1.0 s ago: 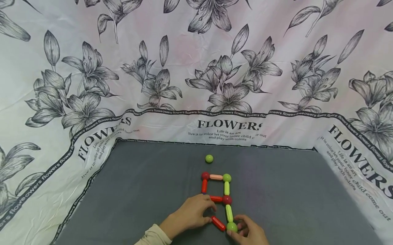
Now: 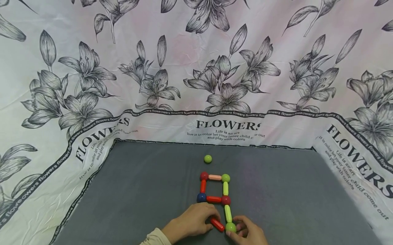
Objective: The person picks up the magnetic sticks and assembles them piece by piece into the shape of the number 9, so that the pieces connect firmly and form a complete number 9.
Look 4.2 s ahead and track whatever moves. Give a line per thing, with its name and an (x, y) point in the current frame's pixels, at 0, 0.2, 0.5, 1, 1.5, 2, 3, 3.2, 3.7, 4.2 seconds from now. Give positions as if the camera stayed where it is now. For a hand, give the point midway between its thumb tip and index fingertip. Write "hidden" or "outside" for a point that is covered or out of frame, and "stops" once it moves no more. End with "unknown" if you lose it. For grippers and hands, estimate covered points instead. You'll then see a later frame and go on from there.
left hand: (219, 224) (220, 224) (220, 223) (219, 227) (218, 229) (215, 228) (214, 227) (213, 226) (207, 182) (209, 157)
right hand: (231, 225) (231, 224) (231, 225) (230, 225) (229, 226) (230, 227) (219, 230) stops

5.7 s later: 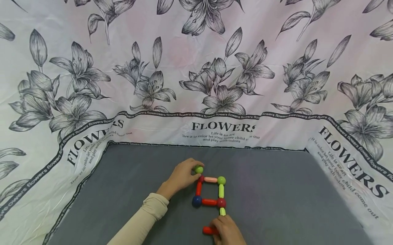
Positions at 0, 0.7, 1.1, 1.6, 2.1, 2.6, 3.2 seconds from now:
green magnetic ball: (199, 169) (195, 220) (195, 226) (198, 228) stops
left hand: (205, 170) (202, 222) (203, 228) (205, 230) (206, 230) (201, 189) (202, 195)
right hand: (216, 233) (216, 232) (215, 232) (215, 232) (214, 232) (219, 211) (220, 201)

